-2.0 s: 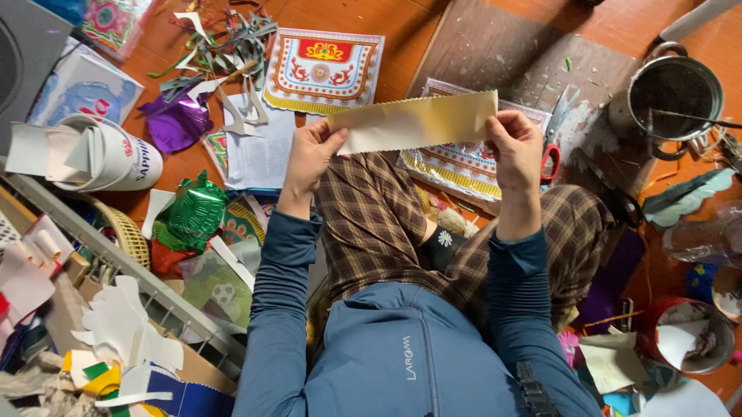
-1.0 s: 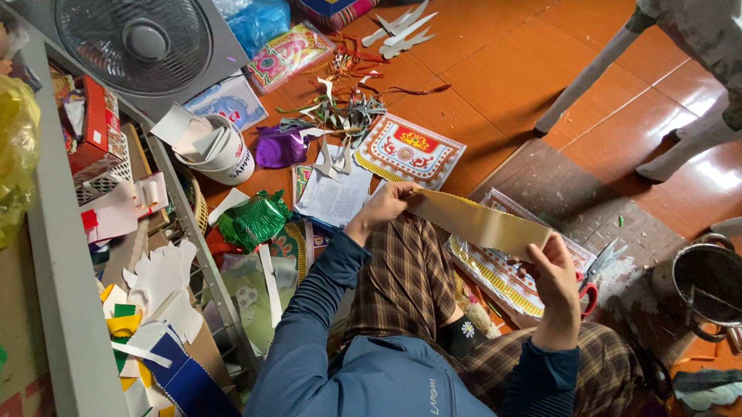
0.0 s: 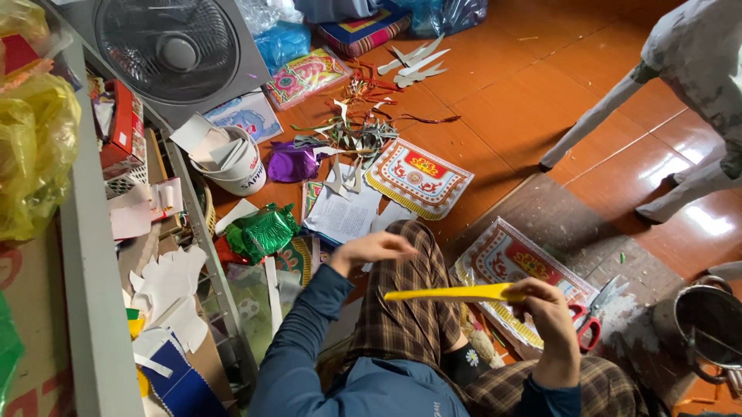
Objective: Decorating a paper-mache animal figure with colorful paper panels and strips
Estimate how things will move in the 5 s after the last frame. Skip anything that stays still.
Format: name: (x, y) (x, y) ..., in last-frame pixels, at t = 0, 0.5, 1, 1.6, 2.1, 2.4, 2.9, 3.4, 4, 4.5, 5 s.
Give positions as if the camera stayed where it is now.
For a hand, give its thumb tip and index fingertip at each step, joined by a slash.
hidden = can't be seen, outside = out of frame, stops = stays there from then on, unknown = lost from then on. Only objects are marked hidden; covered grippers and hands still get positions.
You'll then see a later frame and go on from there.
yellow paper strip: (454, 293) (447, 310) (481, 297) (476, 315) (467, 320) (469, 330) (474, 311) (535, 293) (543, 298) (557, 305) (523, 289)
left hand: (407, 257)/(416, 255) (459, 319)/(461, 317) (483, 314)/(495, 302) (493, 303)/(489, 314) (484, 307)/(476, 316) (490, 313)/(485, 329) (491, 295)/(486, 305) (490, 321)/(490, 330) (503, 311)/(505, 314) (494, 332)/(493, 335) (494, 312)/(496, 322)
right hand: (518, 293)/(511, 292) (508, 306)/(496, 297) (494, 277)/(501, 283) (496, 276)/(498, 281) (489, 281)/(492, 284) (508, 284)/(509, 288) (495, 282)/(495, 283) (519, 292)/(523, 293) (507, 300)/(513, 303) (526, 302)/(532, 303) (497, 291)/(501, 296)

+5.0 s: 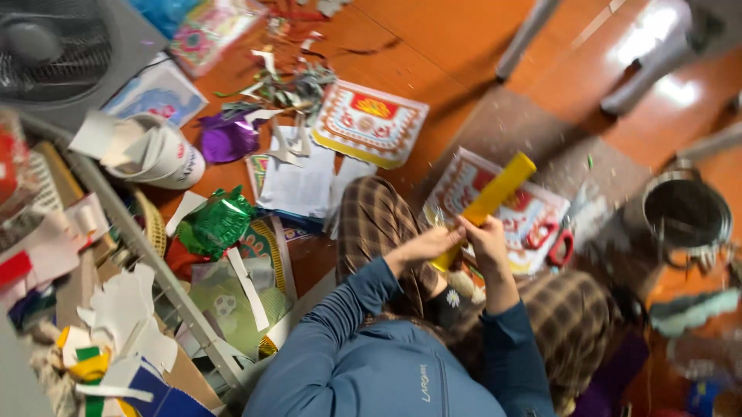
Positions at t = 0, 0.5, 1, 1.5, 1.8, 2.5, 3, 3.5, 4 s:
yellow paper strip: (483, 208) (471, 235) (423, 208) (401, 195) (393, 196) (323, 174) (300, 179) (291, 194) (370, 184)
red-handled scissors: (561, 232) (561, 232) (561, 232) (545, 227) (547, 223) (440, 239) (389, 225) (376, 232) (540, 197)
left hand: (459, 237)/(462, 247) (456, 248)/(453, 266) (421, 227)/(424, 235) (420, 221)/(427, 220) (421, 218)/(425, 217) (369, 169)/(364, 168) (349, 167)/(347, 167) (333, 175)/(329, 173) (402, 211)/(400, 194)
right hand: (459, 216)/(463, 220) (503, 196)/(510, 199) (534, 194)/(536, 200) (541, 234)/(554, 239) (530, 232)/(558, 225) (428, 236)/(429, 226) (379, 232)/(378, 220) (363, 231)/(365, 222) (523, 207)/(532, 197)

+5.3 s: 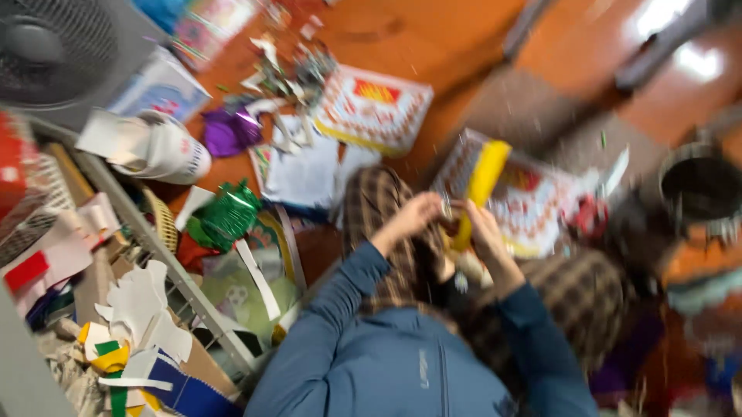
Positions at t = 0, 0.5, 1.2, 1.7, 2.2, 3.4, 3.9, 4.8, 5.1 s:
yellow paper strip: (479, 195) (432, 211) (441, 218) (441, 211) (448, 200) (459, 188) (461, 179) (457, 164) (462, 147)
black-handled scissors: hidden hidden hidden (679, 305) (502, 199) (472, 214) stops
left hand: (441, 210)/(443, 205) (441, 177)/(440, 169) (444, 176)/(448, 178) (431, 165)/(439, 168) (460, 141)/(463, 154) (465, 148)/(461, 165) (456, 149)/(454, 169) (450, 151)/(451, 165) (447, 156)/(450, 175)
right hand: (469, 199)/(457, 201) (431, 254)/(425, 275) (679, 314)/(684, 317) (670, 336)/(702, 317) (482, 227)/(485, 193) (448, 237)/(464, 193) (443, 232)/(459, 196) (439, 232)/(453, 199) (447, 236)/(460, 191)

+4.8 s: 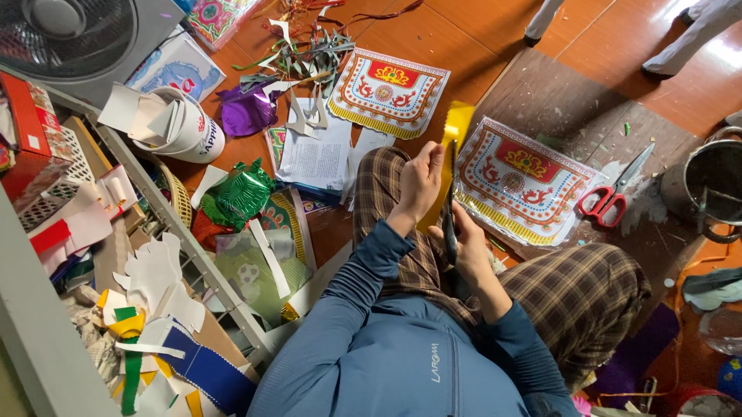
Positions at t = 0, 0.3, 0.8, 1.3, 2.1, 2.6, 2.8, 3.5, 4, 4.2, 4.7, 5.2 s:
yellow paper strip: (446, 162) (454, 144) (451, 149) (439, 164) (446, 156) (457, 154) (449, 146) (460, 146) (453, 163) (450, 169) (383, 192) (334, 307)
black-handled scissors: (449, 208) (454, 212) (446, 210) (445, 211) (450, 207) (461, 202) (460, 209) (458, 219) (455, 229) (460, 242) hidden hidden
left hand: (440, 148)/(441, 163) (437, 153)/(440, 173) (434, 155)/(441, 170) (441, 147)/(436, 161) (447, 143)/(444, 147) (459, 151)/(457, 164) (455, 139)/(455, 151) (445, 153)/(443, 173) (435, 156)/(437, 157) (441, 173)/(436, 159) (369, 196)/(365, 177) (324, 318)/(324, 321)
right hand: (424, 230)/(441, 198) (432, 234)/(449, 190) (423, 230)/(438, 199) (424, 235)/(444, 193) (426, 230)/(444, 196) (437, 223)/(457, 191) (441, 231)/(457, 192) (434, 236)/(449, 198) (431, 250)/(449, 218) (487, 272)/(471, 232) (697, 317)/(710, 311) (671, 281)/(677, 291)

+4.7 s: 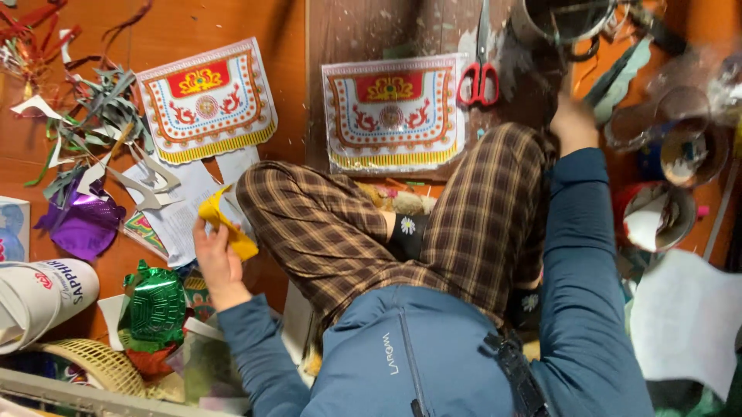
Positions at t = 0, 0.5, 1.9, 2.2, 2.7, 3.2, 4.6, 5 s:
yellow paper strip: (227, 225) (289, 339) (237, 335) hidden hidden hidden hidden hidden
left hand: (225, 228)/(204, 211) (291, 346)/(294, 348) (223, 93)/(194, 79) (298, 87)/(298, 90) (292, 86)/(295, 96) (287, 71)/(262, 62) (289, 77)/(265, 63) (288, 80)/(270, 63)
right hand: (556, 103)/(563, 89) (525, 80)/(534, 84) (491, 58)/(490, 49) outside unknown

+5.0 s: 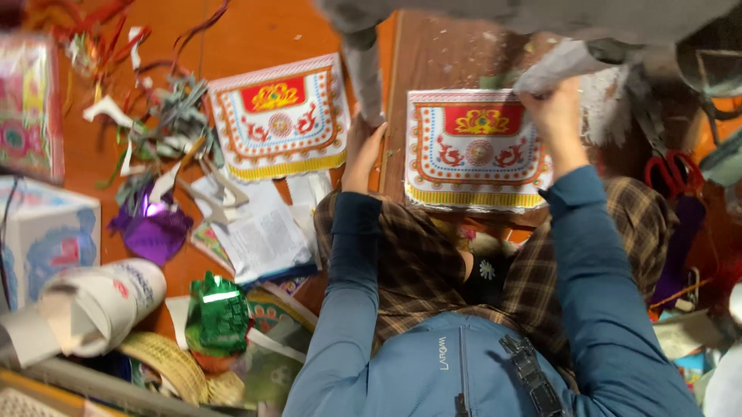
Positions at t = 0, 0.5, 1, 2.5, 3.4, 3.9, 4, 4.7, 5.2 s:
loose decorated paper panel: (279, 119) (272, 134) (196, 160) (451, 184) (450, 198) stops
white paper-mache horse: (522, 12) outside outside outside outside outside outside outside outside
wooden glue stick: (679, 92) (679, 92) (679, 92) (679, 92) (630, 98) (511, 58) (445, 36) outside outside
left hand: (385, 123)/(370, 103) (315, 133)/(318, 137) (266, 197)/(236, 182) (398, 205)/(391, 167) (393, 168)/(385, 155) (374, 146)/(341, 119) (374, 149)/(347, 123) (370, 147)/(346, 125) (368, 142)/(344, 122)
right hand: (522, 94)/(543, 68) (487, 213)/(490, 189) (440, 212)/(430, 195) (601, 124)/(606, 119) (623, 129)/(619, 126) (550, 152)/(546, 131) (509, 145)/(504, 109) (421, 89)/(393, 34) (459, 103)/(460, 105)

